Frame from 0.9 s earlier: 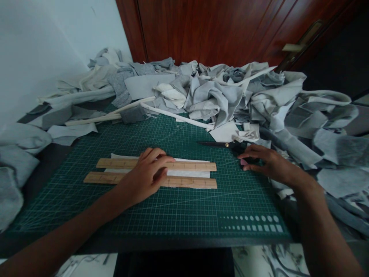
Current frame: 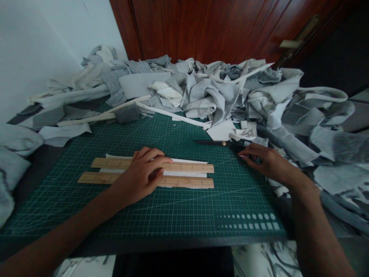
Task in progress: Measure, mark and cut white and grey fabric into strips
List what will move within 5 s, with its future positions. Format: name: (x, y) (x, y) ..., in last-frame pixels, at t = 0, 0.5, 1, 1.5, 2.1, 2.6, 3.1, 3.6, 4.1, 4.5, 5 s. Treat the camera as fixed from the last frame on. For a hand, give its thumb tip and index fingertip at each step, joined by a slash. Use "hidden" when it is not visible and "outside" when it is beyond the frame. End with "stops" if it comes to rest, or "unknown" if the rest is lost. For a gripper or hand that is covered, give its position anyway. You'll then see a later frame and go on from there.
pink tailor's chalk: (242, 157) (230, 154) (224, 156) (226, 153) (218, 157) (213, 159) (182, 170) (176, 171) (194, 171) (211, 172) (194, 170)
right hand: (242, 158)/(237, 156) (228, 156)/(226, 152) (222, 156)/(220, 155) (224, 154)/(223, 154) (217, 159)/(214, 157) (213, 160)/(212, 160) (182, 172)/(181, 173) (176, 173)/(175, 175) (195, 174)/(194, 176) (212, 175)/(212, 176) (196, 174)/(196, 175)

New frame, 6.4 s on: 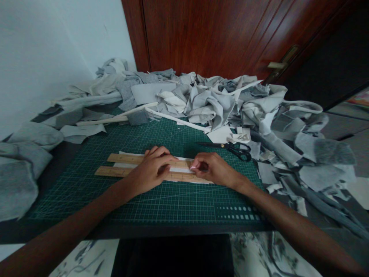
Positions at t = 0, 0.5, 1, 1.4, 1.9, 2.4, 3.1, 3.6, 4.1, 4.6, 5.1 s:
pink tailor's chalk: (193, 167) (211, 169) (200, 165) (178, 161) (180, 160) (178, 160) (161, 166) (164, 166) (194, 169) (162, 165) (182, 168)
left hand: (169, 166)/(178, 163) (169, 165)/(177, 163) (169, 165)/(179, 162) (167, 166)/(173, 169) (149, 163)/(158, 163) (152, 163)/(157, 163) (152, 164)/(158, 167) stops
right hand: (195, 171)/(194, 172) (211, 170)/(211, 172) (198, 169)/(202, 169) (175, 162)/(177, 162) (178, 160)/(181, 162) (176, 162)/(178, 164) (162, 169)/(161, 170) (165, 170)/(163, 171) (194, 171)/(196, 174) (162, 169)/(161, 171) (182, 172)/(183, 174)

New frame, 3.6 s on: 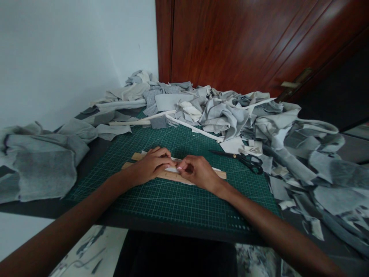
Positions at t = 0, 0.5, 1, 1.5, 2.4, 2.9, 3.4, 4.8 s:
pink tailor's chalk: (180, 168) (208, 174) (178, 166) (196, 172) (174, 159) (175, 160) (172, 163) (172, 164)
left hand: (170, 165)/(174, 168) (170, 164)/(175, 167) (169, 164)/(174, 168) (168, 164)/(174, 168) (169, 164)/(171, 166) (155, 162)/(160, 165) (153, 163)/(162, 166) (151, 165)/(162, 166)
right hand: (181, 172)/(179, 172) (207, 176)/(209, 179) (178, 170)/(178, 171) (196, 175)/(197, 177) (171, 163)/(174, 161) (170, 162)/(174, 161) (169, 165)/(171, 165) (169, 165)/(171, 166)

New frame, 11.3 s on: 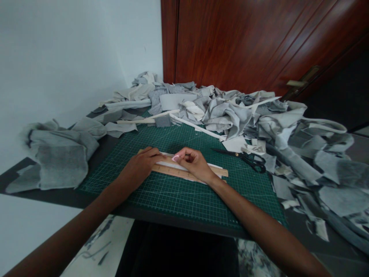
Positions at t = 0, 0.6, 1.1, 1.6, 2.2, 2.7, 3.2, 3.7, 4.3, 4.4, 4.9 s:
pink tailor's chalk: (175, 158) (175, 158) (174, 160) (172, 163) (190, 166) (172, 161) (174, 162) (186, 165) (185, 157) (179, 152) (166, 158)
right hand: (172, 162)/(175, 160) (172, 160)/(175, 160) (171, 161)/(173, 161) (171, 164)/(170, 166) (189, 169)/(189, 169) (171, 164)/(170, 165) (175, 166)/(172, 166) (185, 168)/(185, 170) (183, 158)/(184, 159) (176, 154)/(177, 155) (165, 161)/(163, 162)

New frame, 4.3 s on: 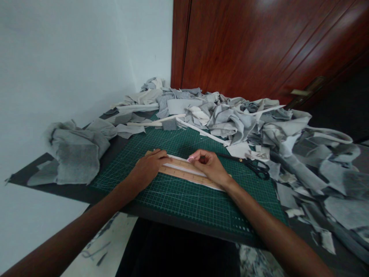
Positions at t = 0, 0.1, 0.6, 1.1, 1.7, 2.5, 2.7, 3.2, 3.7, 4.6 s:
pink tailor's chalk: (191, 160) (185, 155) (172, 160) (169, 161) (183, 165) (171, 162) (168, 162) (189, 167) (174, 154) (166, 159)
left hand: (160, 162)/(172, 163) (161, 162)/(172, 163) (164, 160)/(168, 165) (162, 159)/(166, 161) (161, 160)/(166, 163) (159, 163)/(165, 169) (161, 163)/(163, 169) (158, 163)/(164, 169) (157, 162)/(165, 166) (202, 188)/(198, 176)
right hand: (189, 161)/(189, 161) (183, 156)/(183, 157) (171, 162)/(169, 163) (167, 164)/(167, 165) (182, 169)/(181, 170) (169, 165)/(168, 166) (166, 165)/(166, 166) (187, 172)/(187, 172) (170, 155)/(172, 156) (166, 161)/(165, 163)

